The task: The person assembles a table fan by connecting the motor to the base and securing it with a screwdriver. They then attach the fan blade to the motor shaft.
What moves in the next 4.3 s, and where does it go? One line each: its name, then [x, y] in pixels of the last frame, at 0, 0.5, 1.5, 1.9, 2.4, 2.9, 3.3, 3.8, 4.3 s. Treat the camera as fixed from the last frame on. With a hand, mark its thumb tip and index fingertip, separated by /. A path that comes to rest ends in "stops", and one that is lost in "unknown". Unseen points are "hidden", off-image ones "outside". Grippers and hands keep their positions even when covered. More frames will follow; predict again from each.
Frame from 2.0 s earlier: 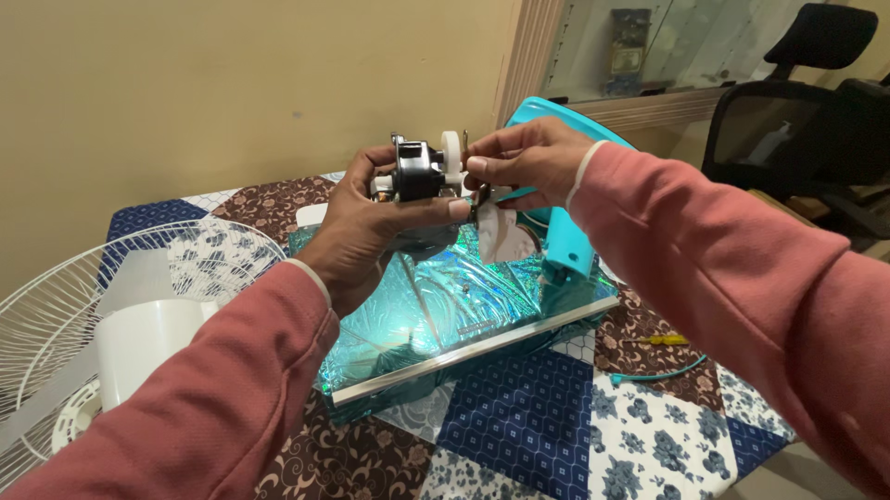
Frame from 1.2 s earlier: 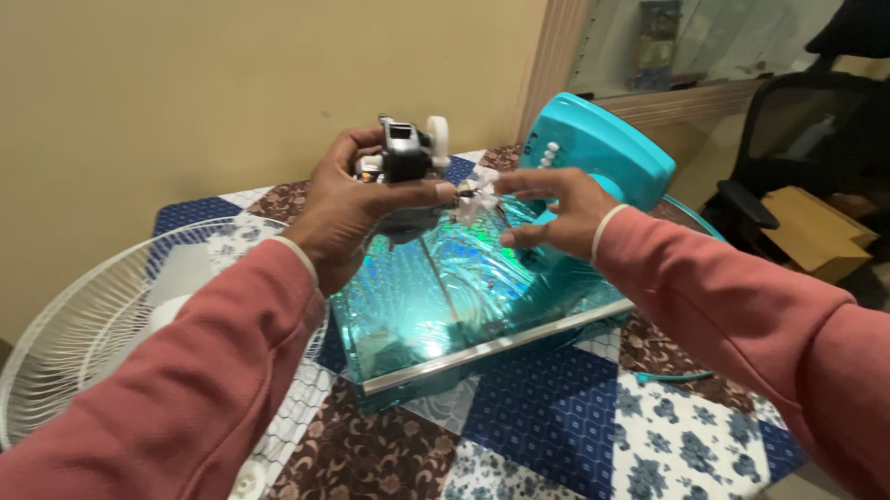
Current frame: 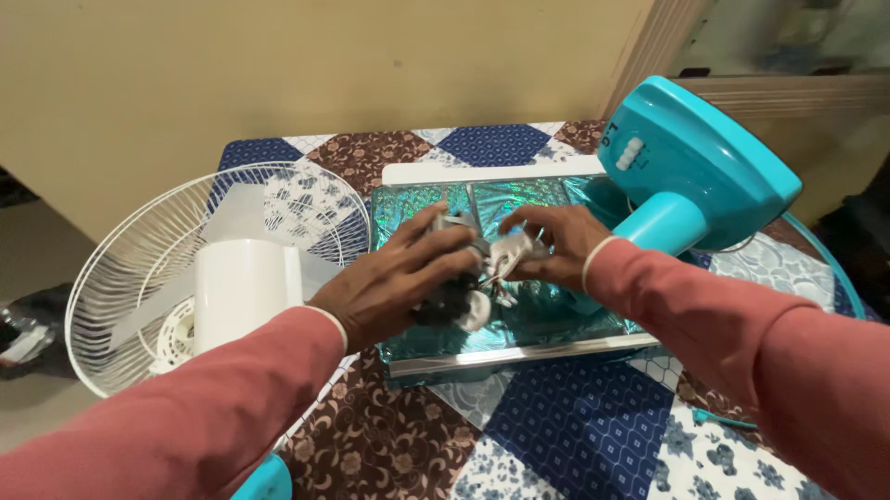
black fan motor with white bracket: [456, 278] [437, 250] [435, 224] [451, 230] [425, 210] [437, 221] [433, 221] [422, 211] [447, 201]
left hand: [436, 303]/[478, 258] [479, 286]/[422, 213] [487, 262]/[425, 187] [490, 274]/[448, 184] [466, 242]/[410, 177] [423, 230]/[405, 185] [422, 232]/[404, 187] [436, 230]/[413, 167] [476, 224]/[446, 162]
right hand: [511, 280]/[508, 234] [523, 238]/[527, 224] [526, 264]/[524, 185] [530, 276]/[521, 208] [526, 257]/[511, 191] [512, 254]/[512, 184] [512, 259]/[518, 190] [507, 278]/[490, 195] [504, 284]/[496, 214]

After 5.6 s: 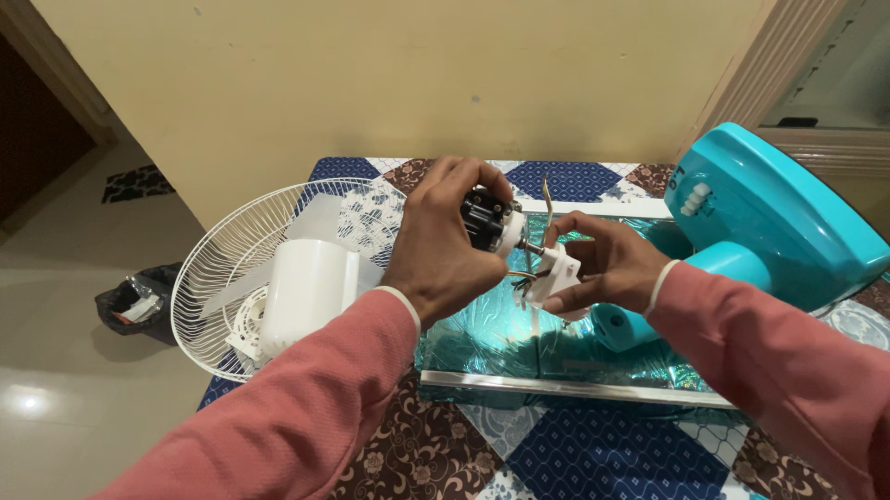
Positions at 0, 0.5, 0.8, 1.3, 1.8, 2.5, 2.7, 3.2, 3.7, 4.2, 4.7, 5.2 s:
black fan motor with white bracket: [492, 231] [473, 239] [477, 237] [473, 249] [476, 227] [489, 223] [497, 207] [499, 207] [500, 207] [500, 214] [488, 219] [484, 232]
left hand: [492, 249]/[496, 200] [496, 247]/[474, 203] [500, 249]/[490, 192] [505, 244]/[485, 193] [506, 236]/[487, 180] [519, 240]/[506, 183] [527, 229]/[523, 176] [528, 231]/[517, 181] [530, 238]/[519, 176] [528, 247]/[516, 184] [512, 238]/[501, 178] [514, 222]/[487, 176]
right hand: [554, 306]/[543, 250] [530, 286]/[529, 242] [524, 260]/[523, 218] [520, 253]/[514, 225] [516, 218]/[508, 193] [542, 195]/[528, 212] [551, 171]/[504, 196] [546, 176]/[525, 179] [540, 214]/[546, 243] [544, 190]/[546, 214] [549, 257]/[517, 197] [554, 206]/[534, 191]

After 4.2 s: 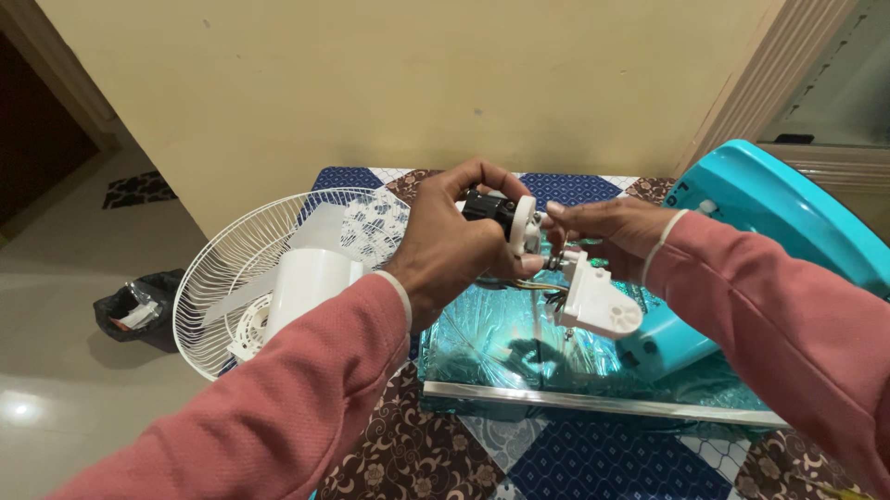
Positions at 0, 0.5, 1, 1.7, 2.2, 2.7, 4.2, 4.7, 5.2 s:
black fan motor with white bracket: [506, 232] [495, 237] [490, 250] [485, 251] [482, 255] [487, 257] [499, 244] [495, 235] [499, 246]
left hand: [536, 267]/[524, 204] [519, 258]/[509, 197] [522, 242]/[495, 195] [513, 228]/[489, 188] [521, 259]/[499, 201] [539, 273]/[511, 210] [532, 244]/[503, 224] [525, 232]/[493, 208] [528, 226]/[504, 195]
right hand: [550, 208]/[551, 233] [555, 276]/[523, 216] [560, 225]/[540, 209] [569, 296]/[513, 204] [548, 243]/[536, 236] [538, 226]/[544, 243] [531, 218]/[547, 247] [547, 227]/[532, 229] [543, 229]/[529, 203]

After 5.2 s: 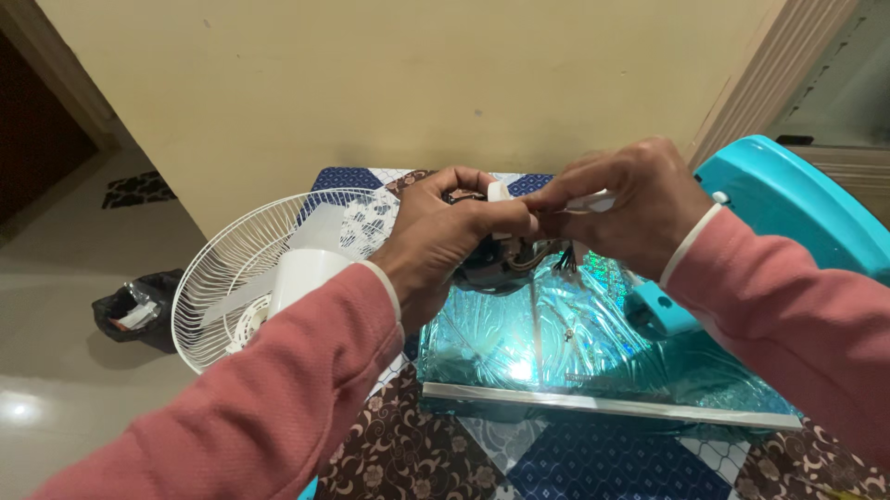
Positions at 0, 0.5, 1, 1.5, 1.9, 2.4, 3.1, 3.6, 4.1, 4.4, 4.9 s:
black fan motor with white bracket: [496, 247] [505, 249] [505, 251] [519, 268] [526, 275] [512, 283] [512, 255] [514, 264] [519, 270] [520, 271] [527, 268]
left hand: [525, 227]/[501, 196] [540, 224]/[506, 187] [531, 239]/[502, 199] [549, 267]/[529, 229] [553, 286]/[532, 252] [526, 299]/[508, 266] [509, 271]/[486, 235] [504, 260]/[476, 230] [502, 271]/[491, 255] [502, 267]/[484, 258] [508, 264]/[471, 263]
right hand: [540, 230]/[526, 204] [556, 224]/[540, 207] [546, 239]/[543, 216] [561, 286]/[480, 208] [552, 324]/[476, 252] [546, 320]/[487, 269] [533, 282]/[502, 230] [533, 279]/[523, 250] [529, 278]/[532, 265] [524, 258]/[529, 272] [495, 231]/[511, 250]

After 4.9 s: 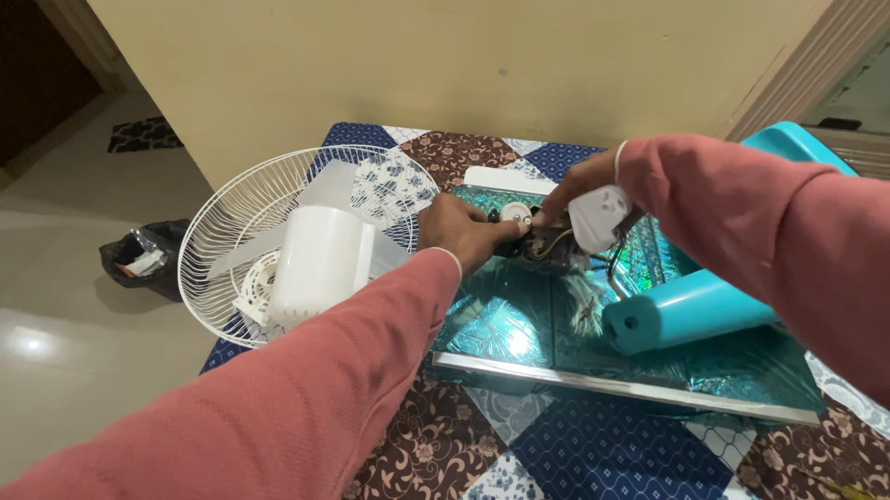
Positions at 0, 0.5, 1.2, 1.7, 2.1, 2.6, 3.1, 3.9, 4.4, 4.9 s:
black fan motor with white bracket: [540, 236] [532, 237] [525, 236] [523, 235] [522, 237] [518, 250] stops
left hand: [522, 232]/[482, 229] [511, 233]/[478, 250] [501, 233]/[476, 247] [448, 315]/[438, 314] [380, 329]/[378, 324] [258, 330]/[256, 323] [227, 406]/[229, 392] [222, 445]/[234, 436] [229, 447]/[237, 437] [297, 418]/[307, 411]
right hand: [510, 196]/[524, 217] [592, 113]/[571, 165] [548, 216]/[545, 183] [546, 211]/[549, 178] [545, 202]/[546, 149] [472, 228]/[457, 223] [333, 367]/[319, 348] [347, 434]/[339, 399] [280, 463]/[280, 436] [482, 364]/[490, 345]

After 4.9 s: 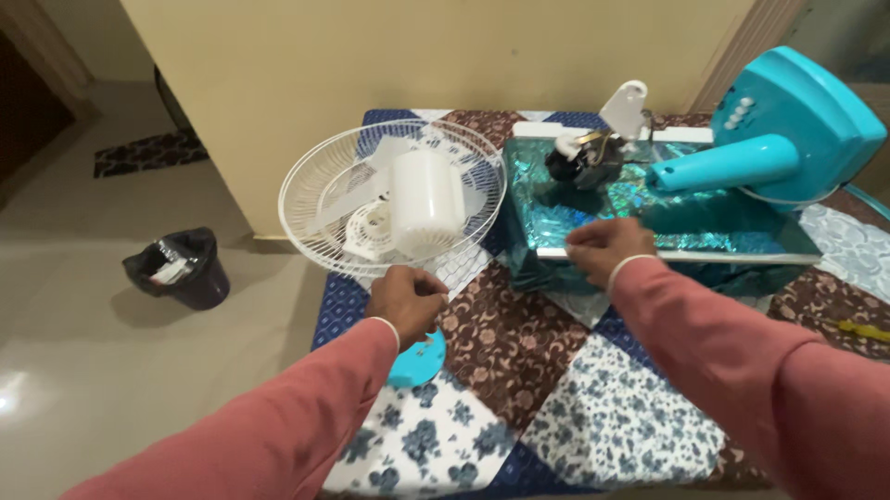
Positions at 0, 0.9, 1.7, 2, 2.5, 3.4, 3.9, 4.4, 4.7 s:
small metal screw: hidden hidden hidden hidden hidden [606, 168] [591, 158] [584, 162] [587, 166]
left hand: [442, 299]/[445, 297] [600, 207]/[597, 209] [597, 189]/[597, 188] [596, 192]/[595, 192] [595, 200]/[593, 200] [604, 182]/[599, 180] [576, 153]/[565, 154] [581, 157]/[576, 156] [583, 159]/[576, 157]
right hand: [571, 249]/[571, 237] [635, 223]/[627, 215] [658, 229]/[641, 223] [662, 225]/[647, 208] [661, 230]/[651, 220] [615, 171]/[608, 168] [602, 155]/[598, 159] [592, 155]/[593, 161] [594, 160]/[594, 165]

